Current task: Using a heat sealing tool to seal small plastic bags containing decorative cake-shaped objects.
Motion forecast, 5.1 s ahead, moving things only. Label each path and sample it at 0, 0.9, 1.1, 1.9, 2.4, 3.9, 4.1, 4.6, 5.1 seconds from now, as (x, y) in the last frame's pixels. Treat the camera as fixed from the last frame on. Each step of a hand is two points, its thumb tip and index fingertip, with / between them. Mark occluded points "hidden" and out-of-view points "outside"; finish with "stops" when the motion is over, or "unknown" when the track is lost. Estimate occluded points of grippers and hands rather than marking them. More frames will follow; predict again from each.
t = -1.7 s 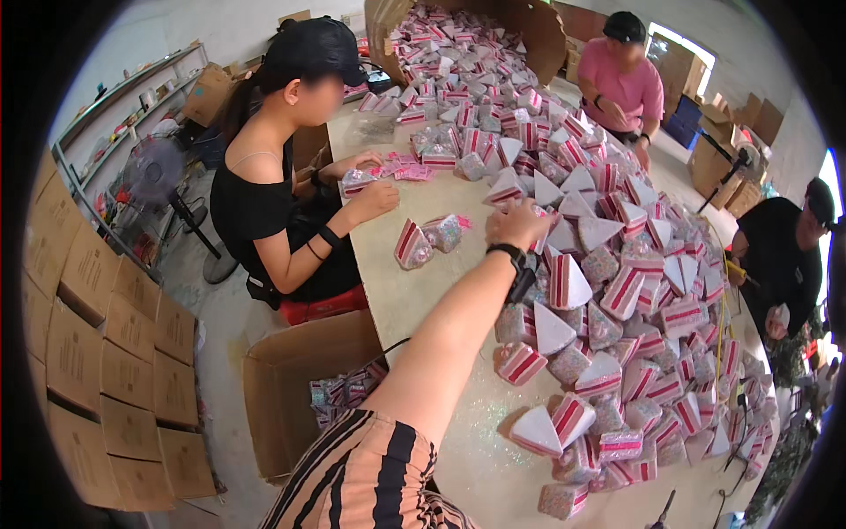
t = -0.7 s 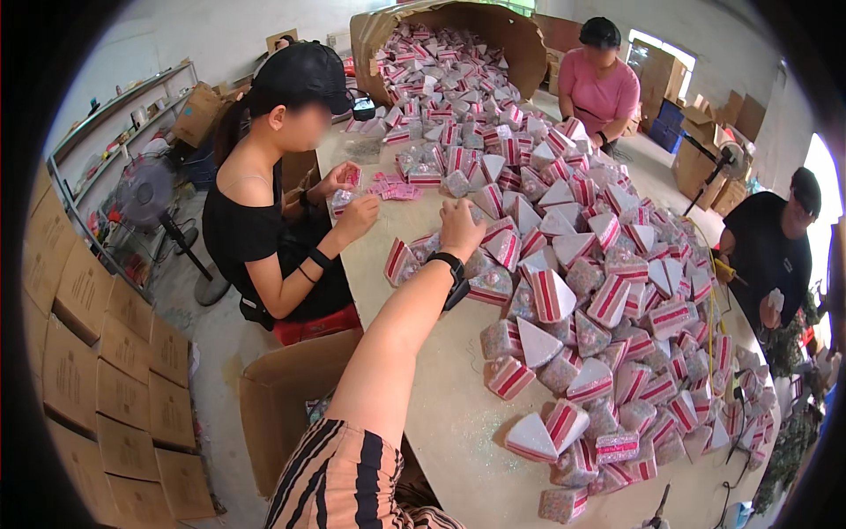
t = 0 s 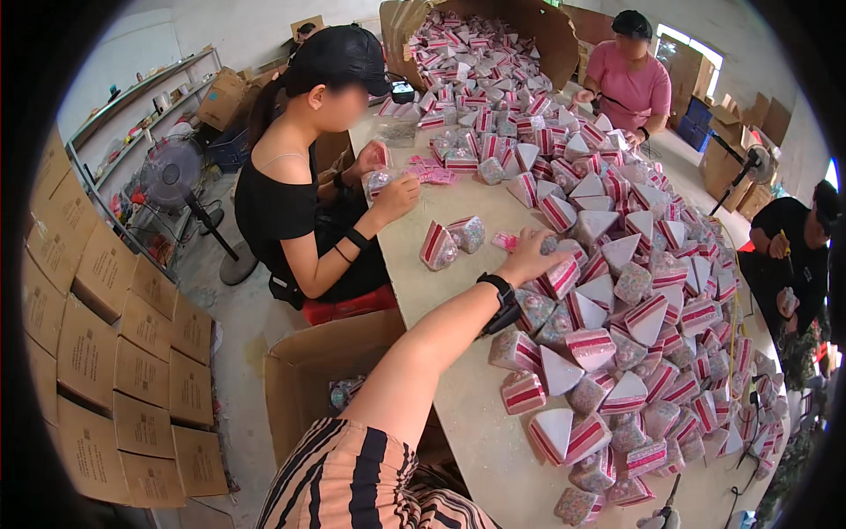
black heat sealing tool: (669, 505) (664, 521) (662, 522) (638, 527) outside (561, 510) stops
bagged pink-striped cake slice: (522, 393) (522, 393) (522, 393) (535, 421) (505, 407) (526, 418) stops
bagged pink-striped cake slice: (560, 249) (554, 267) stops
left hand: (566, 257)/(551, 234) (533, 286)/(525, 275) (472, 281)/(464, 268) (535, 441)/(553, 382) (507, 393)/(520, 384) (532, 418)/(519, 386) stops
right hand: (665, 516)/(670, 511) (666, 522)/(671, 517) (663, 522)/(666, 518) (633, 519)/(651, 510) outside/(551, 524) (547, 490)/(561, 483) (547, 487)/(560, 479) unknown

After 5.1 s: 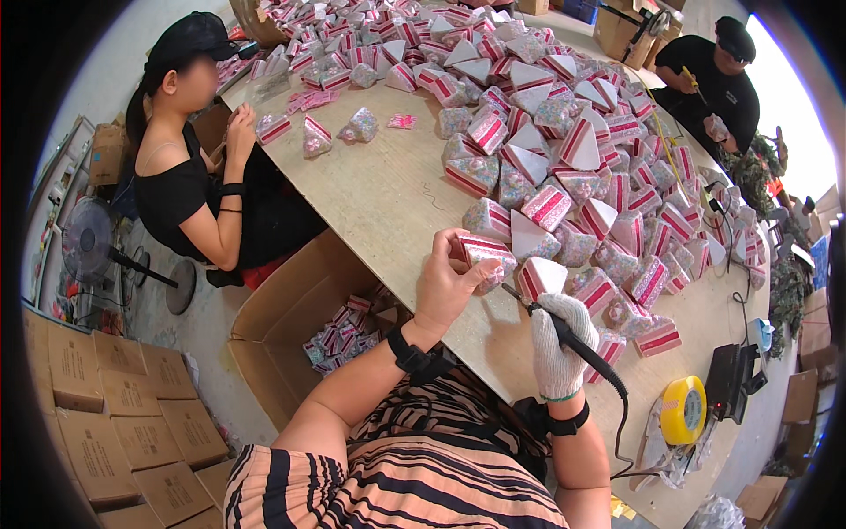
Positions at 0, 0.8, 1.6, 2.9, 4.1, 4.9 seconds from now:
black heat sealing tool: (564, 333) (560, 333) (582, 334) (563, 335) (558, 335) (622, 336)
bagged pink-striped cake slice: (488, 218) (488, 218) (488, 221) (477, 260) (476, 261) hidden
left hand: (493, 262)/(469, 239) (496, 265)/(469, 238) (493, 237)/(476, 188) (482, 277)/(476, 239) (482, 279)/(480, 241) (511, 303)/(525, 259)
right hand: (537, 315)/(545, 301) (534, 315)/(540, 302) (565, 317)/(570, 307) (538, 323)/(550, 306) (533, 322)/(544, 305) (622, 324)/(627, 309)

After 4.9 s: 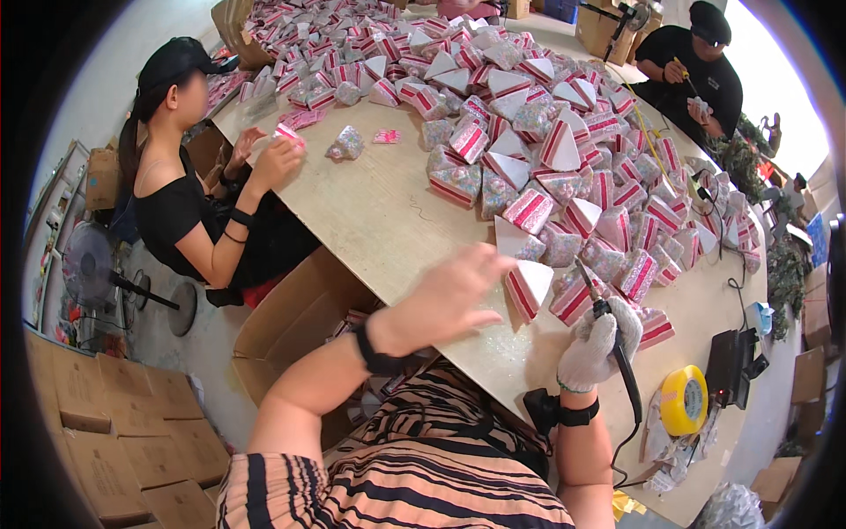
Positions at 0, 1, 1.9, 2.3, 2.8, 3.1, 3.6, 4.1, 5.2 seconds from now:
black heat sealing tool: (611, 331) (567, 334) (559, 339) (558, 340) (556, 340) (554, 341) (588, 338) (589, 339) (569, 337)
bagged pink-striped cake slice: (529, 286) (479, 282) (480, 280) (480, 281) (480, 283) (480, 284) (327, 171) stops
bagged pink-striped cake slice: (516, 239) (516, 239) (516, 239) (516, 239) (516, 239) (516, 239) (516, 239) (488, 260) (492, 277)
left hand: (499, 306)/(509, 262) (473, 276)/(466, 250) (476, 276)/(468, 250) (476, 278)/(469, 250) (479, 284)/(471, 253) (480, 287)/(471, 254) (402, 203)/(377, 169) (492, 269)/(492, 240) (487, 285)/(487, 257)
right hand: (609, 319)/(614, 304) (545, 322)/(552, 308) (533, 326)/(539, 317) (532, 325)/(538, 316) unknown

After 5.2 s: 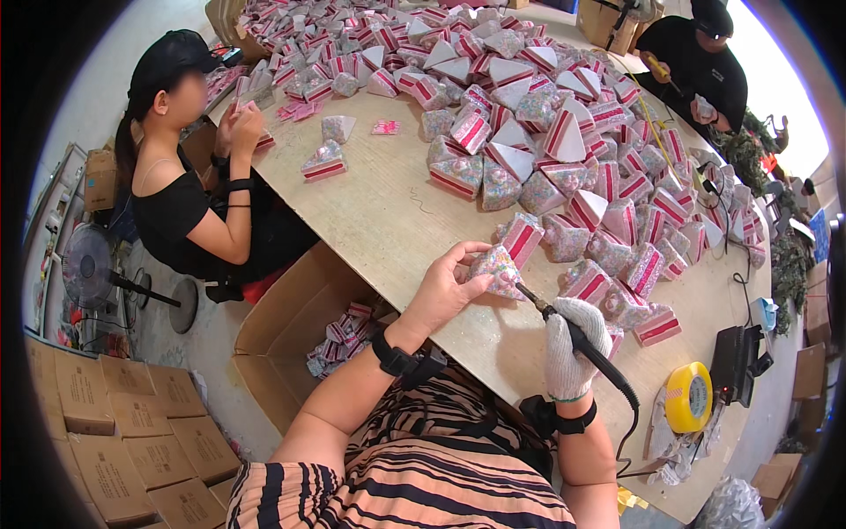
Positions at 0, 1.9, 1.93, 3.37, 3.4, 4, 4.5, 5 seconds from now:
black heat sealing tool: (575, 335) (620, 323) (621, 321) (624, 364) (625, 364) (617, 362) stops
bagged pink-striped cake slice: (496, 271) (402, 197) stops
bagged pink-striped cake slice: (520, 237) (514, 237) (513, 234) (594, 301) stops
left hand: (491, 279)/(490, 250) (530, 257)/(550, 241) (526, 255)/(546, 239) (544, 304)/(552, 269) stops
right hand: (552, 319)/(560, 308) (613, 305)/(615, 291) (614, 305)/(615, 291) (604, 347)/(610, 337) (603, 347)/(609, 337) (594, 345)/(600, 336) stops

